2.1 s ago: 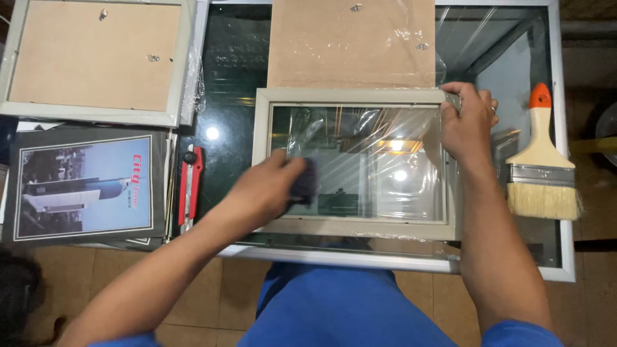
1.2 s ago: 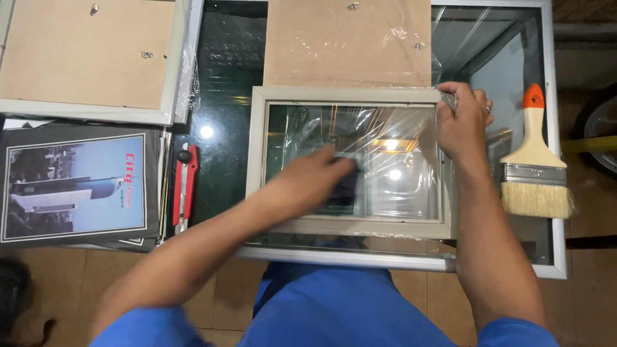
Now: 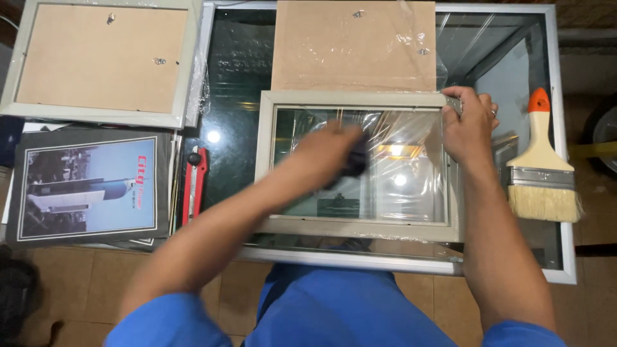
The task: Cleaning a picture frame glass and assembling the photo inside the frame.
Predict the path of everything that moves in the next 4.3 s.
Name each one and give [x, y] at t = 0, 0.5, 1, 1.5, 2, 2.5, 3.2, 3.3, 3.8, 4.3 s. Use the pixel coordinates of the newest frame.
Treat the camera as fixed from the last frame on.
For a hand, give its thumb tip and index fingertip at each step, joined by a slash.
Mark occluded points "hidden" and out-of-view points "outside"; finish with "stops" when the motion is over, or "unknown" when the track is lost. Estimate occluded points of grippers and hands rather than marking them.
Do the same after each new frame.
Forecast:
dark blue cleaning cloth: [354, 154] [430, 144] [299, 136] [412, 137] [375, 129] [309, 133] [354, 134] [307, 133] [442, 136] [389, 141]
left hand: [347, 165]/[359, 143] [413, 143]/[431, 123] [284, 148]/[291, 118] [396, 143]/[415, 117] [362, 135]/[379, 113] [291, 135]/[309, 112] [338, 137]/[355, 115] [291, 140]/[305, 115] [421, 135]/[438, 117] [310, 109]/[317, 76]
right hand: [446, 108]/[445, 93] [443, 109]/[444, 92] [445, 110]/[445, 95] [447, 110]/[447, 94] [446, 111]/[446, 95] [448, 110]/[449, 95] [448, 111]/[449, 95] [448, 110]/[447, 95] [452, 111]/[450, 94] [394, 142]/[390, 119]

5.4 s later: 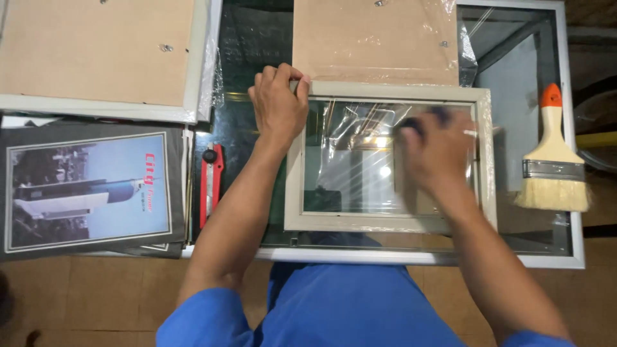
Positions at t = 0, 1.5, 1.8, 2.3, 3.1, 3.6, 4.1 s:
dark blue cleaning cloth: [416, 130] [351, 139] [321, 142] [319, 108] [349, 185] [361, 146] [378, 128]
left hand: [305, 80]/[298, 81] [309, 82]/[299, 85] [309, 82]/[301, 87] [306, 80]/[298, 86] [317, 87]/[301, 88] stops
right hand: [408, 133]/[416, 116] [350, 158]/[346, 133] [323, 159]/[317, 145] [321, 128]/[314, 117] [355, 209]/[343, 196] [369, 162]/[352, 153] [383, 139]/[369, 128]

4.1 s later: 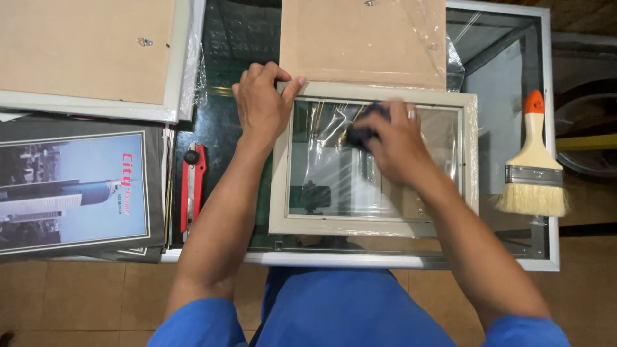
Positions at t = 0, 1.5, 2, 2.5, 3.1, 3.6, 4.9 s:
dark blue cleaning cloth: [366, 127] [414, 188] [433, 181] [334, 171] [314, 127] [367, 122] [353, 91]
right hand: [370, 139]/[357, 127] [414, 202]/[401, 188] [428, 204]/[418, 181] [328, 191]/[321, 170] [304, 148]/[312, 130] [359, 133]/[368, 120] [346, 115]/[348, 103]

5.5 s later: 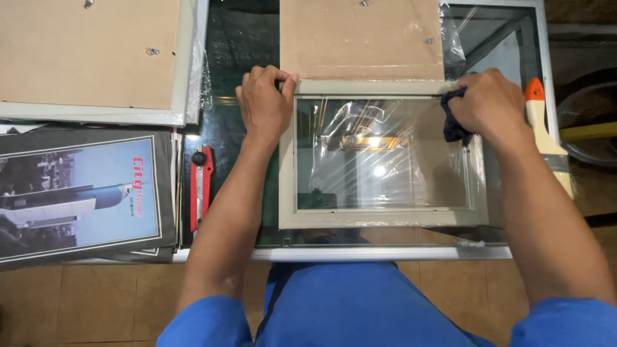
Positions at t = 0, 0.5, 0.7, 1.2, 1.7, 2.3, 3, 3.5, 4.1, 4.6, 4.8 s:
dark blue cleaning cloth: [455, 116] [452, 183] [387, 183] [341, 190] [403, 181] [396, 195] [312, 166] [423, 141] [419, 129] [308, 111] [381, 111]
right hand: [458, 101]/[462, 90] [471, 193]/[451, 186] [414, 197]/[391, 193] [360, 206]/[340, 198] [421, 195]/[401, 190] [413, 213]/[390, 206] [324, 185]/[307, 177] [417, 138]/[429, 131] [419, 129]/[426, 118] [303, 120]/[307, 106] [378, 108]/[383, 98]

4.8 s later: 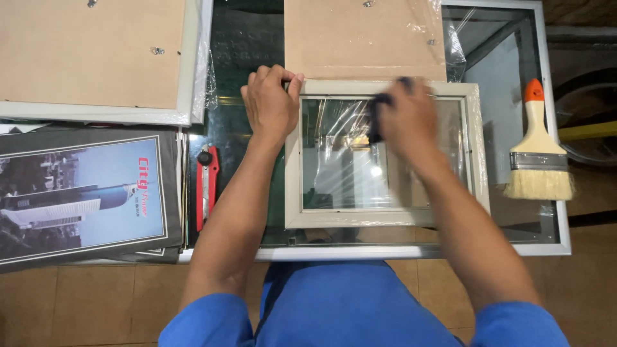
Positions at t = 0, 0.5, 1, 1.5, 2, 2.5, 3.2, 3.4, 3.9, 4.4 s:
dark blue cleaning cloth: [384, 111] [330, 113] [326, 185] [340, 193] [358, 173] [373, 138] [404, 185] [419, 145] [442, 169] [445, 168]
right hand: [381, 108]/[386, 98] [329, 130]/[330, 114] [338, 200]/[322, 193] [346, 204]/[334, 202] [365, 189]/[354, 185] [378, 150]/[369, 144] [411, 200]/[398, 192] [425, 154]/[412, 146] [437, 185]/[433, 170] [439, 182]/[439, 154]

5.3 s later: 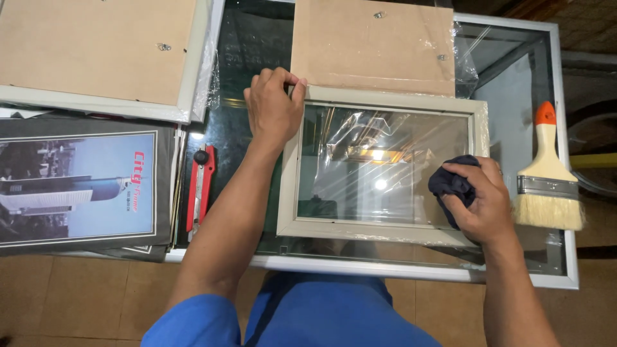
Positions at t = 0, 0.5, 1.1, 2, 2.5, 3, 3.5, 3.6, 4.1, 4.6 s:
dark blue cleaning cloth: [453, 183] [346, 165] [399, 131] [320, 106] [391, 127] [436, 139] [355, 134] [413, 141] [342, 129] [321, 115]
right hand: [447, 198]/[448, 168] [351, 186]/[339, 157] [394, 138]/[411, 117] [313, 129]/[322, 113] [387, 133]/[402, 121] [437, 134]/[453, 125] [357, 143]/[365, 131] [412, 138]/[424, 128] [337, 139]/[346, 126] [318, 133]/[326, 115]

